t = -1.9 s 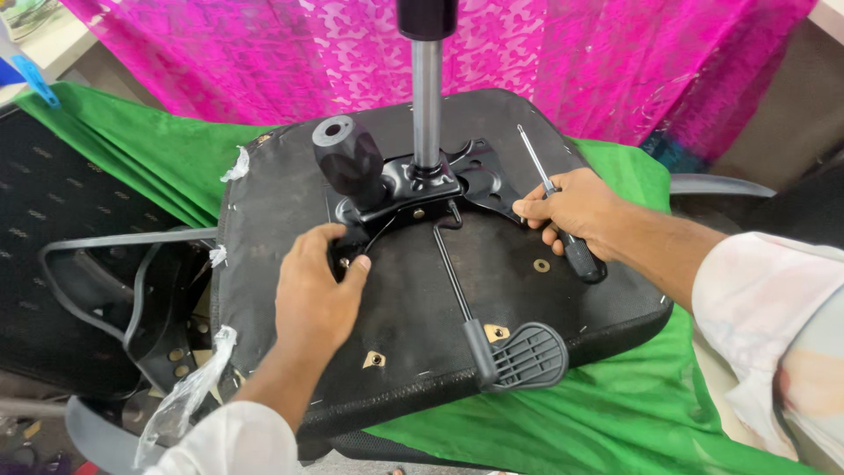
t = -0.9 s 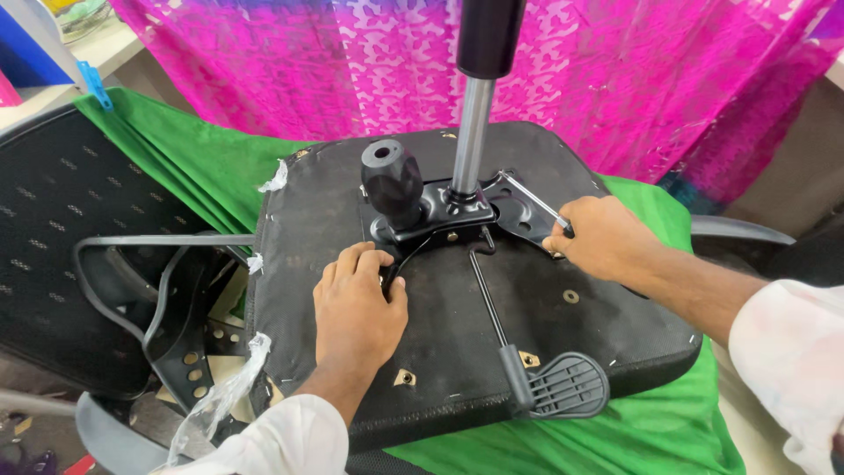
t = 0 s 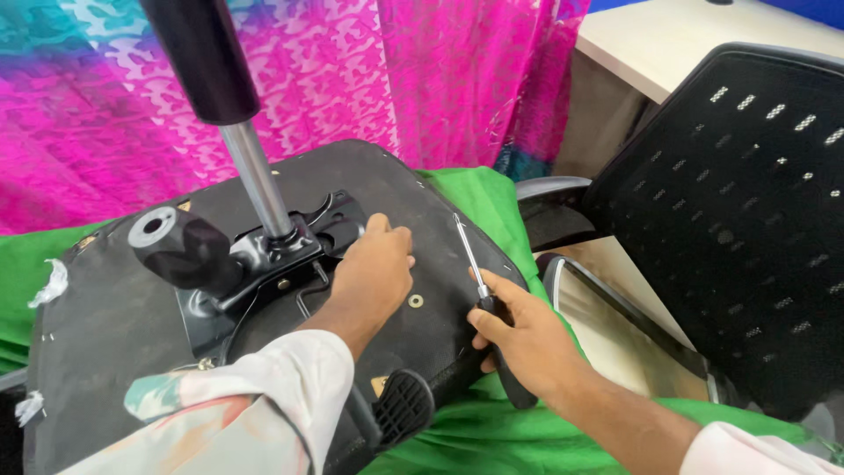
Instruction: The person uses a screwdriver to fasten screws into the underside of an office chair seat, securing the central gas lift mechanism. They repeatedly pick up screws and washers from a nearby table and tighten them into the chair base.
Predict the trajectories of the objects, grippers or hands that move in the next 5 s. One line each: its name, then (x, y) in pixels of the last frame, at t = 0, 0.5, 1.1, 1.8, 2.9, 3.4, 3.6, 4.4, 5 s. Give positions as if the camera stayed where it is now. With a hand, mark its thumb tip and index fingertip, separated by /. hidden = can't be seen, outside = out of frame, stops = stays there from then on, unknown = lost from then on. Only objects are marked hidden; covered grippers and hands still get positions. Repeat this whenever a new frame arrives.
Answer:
black-handled screwdriver: (491, 310) (485, 308) (490, 306) (489, 244) (465, 205) (437, 181) (393, 147) (388, 151) (391, 158)
left hand: (413, 261)/(403, 257) (395, 272)/(412, 256) (409, 265)/(412, 248) (392, 256)/(402, 245) (400, 249)/(414, 242) (397, 246)/(414, 242) (398, 244)/(412, 239) (408, 239)/(404, 238) (407, 232)/(404, 236)
right hand: (472, 316)/(473, 273) (463, 310)/(464, 272) (468, 309)/(462, 277) (488, 256)/(460, 234) (452, 208)/(455, 204) (411, 147)/(411, 145) (390, 111)/(371, 93) (375, 94)/(385, 72) (367, 107)/(399, 93)

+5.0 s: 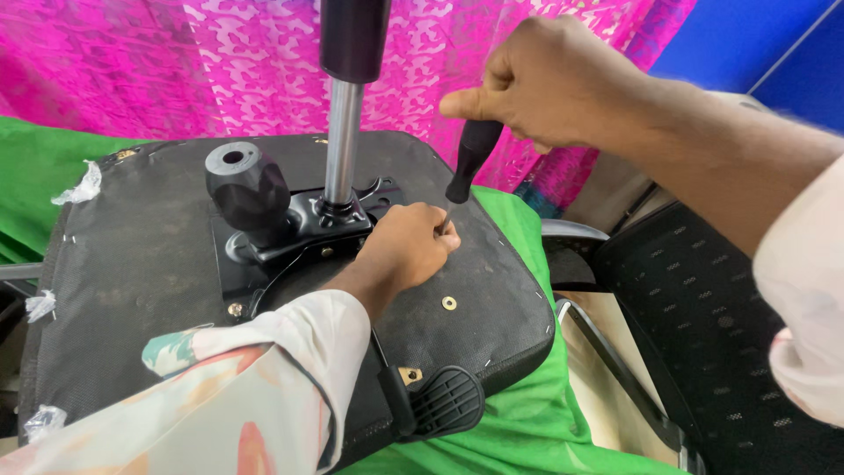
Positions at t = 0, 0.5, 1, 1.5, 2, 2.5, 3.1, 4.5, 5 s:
black-handled screwdriver: (468, 165) (468, 160) (463, 168) (471, 171) (465, 171) (489, 218) (595, 331) (446, 200) (440, 162)
left hand: (452, 239)/(446, 242) (446, 236)/(445, 241) (449, 241)/(446, 242) (448, 241)/(446, 242) (445, 243)/(447, 243) (442, 253)/(445, 245) outside (319, 123)/(282, 64) (271, 215)/(256, 152)
right hand: (464, 113)/(490, 107) (457, 112)/(476, 110) (454, 128)/(470, 125) (470, 112)/(506, 111) (455, 129)/(455, 111) (504, 204)/(532, 216) (549, 371)/(556, 363) (441, 222)/(445, 197) (452, 158)/(451, 153)

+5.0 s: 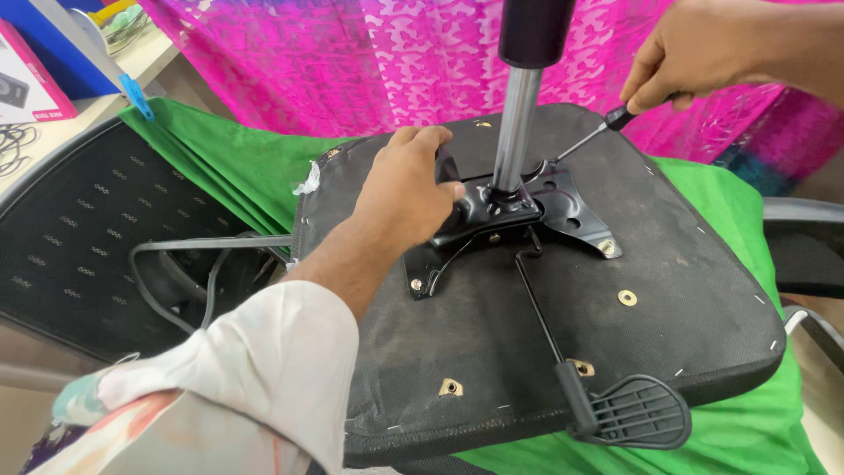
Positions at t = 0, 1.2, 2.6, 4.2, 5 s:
black-handled screwdriver: (620, 117) (582, 123) (603, 97) (567, 114) hidden
left hand: (462, 188)/(446, 131) (454, 191)/(451, 141) (448, 191)/(445, 138) (452, 191)/(449, 138) (401, 324)/(366, 271)
right hand: (637, 110)/(633, 106) (580, 104)/(599, 100) (604, 70)/(613, 70) (558, 79)/(589, 56) unknown

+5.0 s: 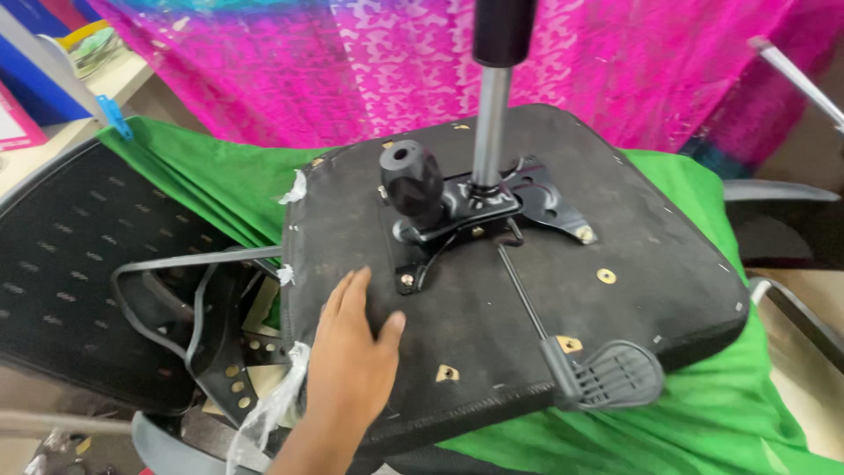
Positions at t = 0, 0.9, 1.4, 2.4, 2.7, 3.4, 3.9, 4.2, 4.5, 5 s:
left hand: (400, 307)/(364, 257) outside unknown

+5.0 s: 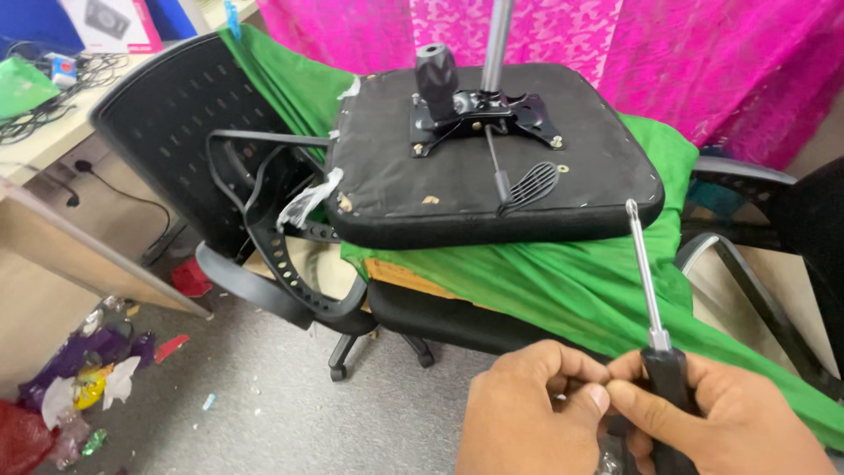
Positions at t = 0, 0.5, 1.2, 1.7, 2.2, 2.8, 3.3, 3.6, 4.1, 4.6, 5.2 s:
black-handled screwdriver: (661, 354) (672, 115) (575, 45) (571, 45) (556, 50) (554, 55) (557, 53) (546, 57) (571, 47) (621, 100) (689, 172)
black chair seat with gas lift mechanism: (485, 148) (485, 148) (485, 148) (485, 148) (485, 148) (485, 148) (485, 148) (485, 148) (485, 148) (485, 148) (434, 77)
metal screw with washer: hidden outside (519, 25) (518, 25) (504, 22) (508, 29) (507, 31) (505, 31) (500, 41) stops
left hand: (598, 387)/(600, 380) (597, 105)/(598, 96) (494, 102)/(499, 105) (473, 108)/(480, 111) (457, 133)/(462, 133) (455, 136)/(460, 137) (455, 132)/(458, 130) (455, 131)/(458, 130) (453, 131)/(457, 131) (366, 177)/(350, 166) (334, 169)/(331, 198)
right hand: (627, 399)/(629, 383) (644, 132)/(633, 147) (555, 60)/(556, 65) (549, 60)/(553, 62) (542, 67)/(551, 71) (545, 73)/(556, 79) (541, 70)/(560, 77) (539, 76)/(553, 78) (552, 59)/(566, 69) (662, 141)/(669, 142) (650, 175)/(651, 180)

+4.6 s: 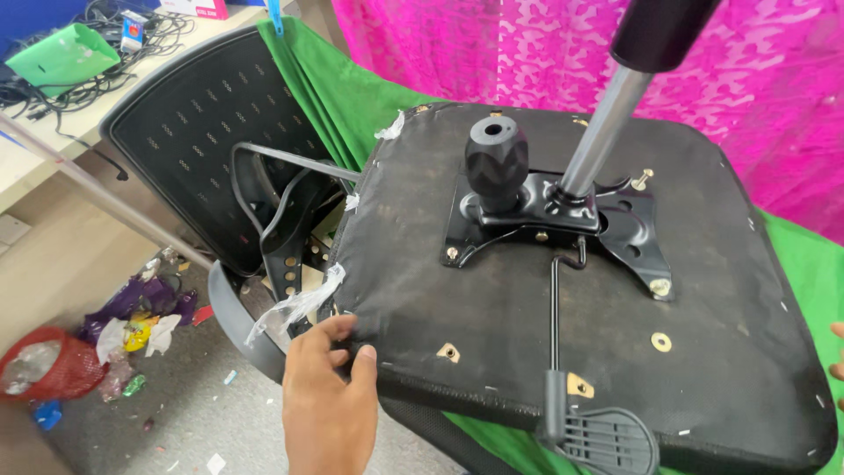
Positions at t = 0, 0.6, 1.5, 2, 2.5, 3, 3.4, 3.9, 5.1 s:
black-handled screwdriver: (754, 248) (839, 382) outside outside outside outside outside outside outside
black chair seat with gas lift mechanism: (554, 264) (525, 253) (507, 259) (513, 268) (519, 259) stops
metal screw with washer: (642, 179) (642, 179) (642, 179) (642, 179) (642, 179) (642, 179) (642, 179) hidden (690, 207)
left hand: (373, 343)/(354, 315) (335, 302)/(327, 322) (350, 223)/(347, 234) (364, 185)/(349, 189) (412, 201)/(385, 160) (528, 240)/(544, 250) (702, 291)/(708, 263) (708, 287)/(698, 252) (710, 228)/(695, 229)
right hand: (794, 303)/(798, 298) (776, 365)/(768, 358) outside outside outside (796, 468)/(762, 464) outside outside outside

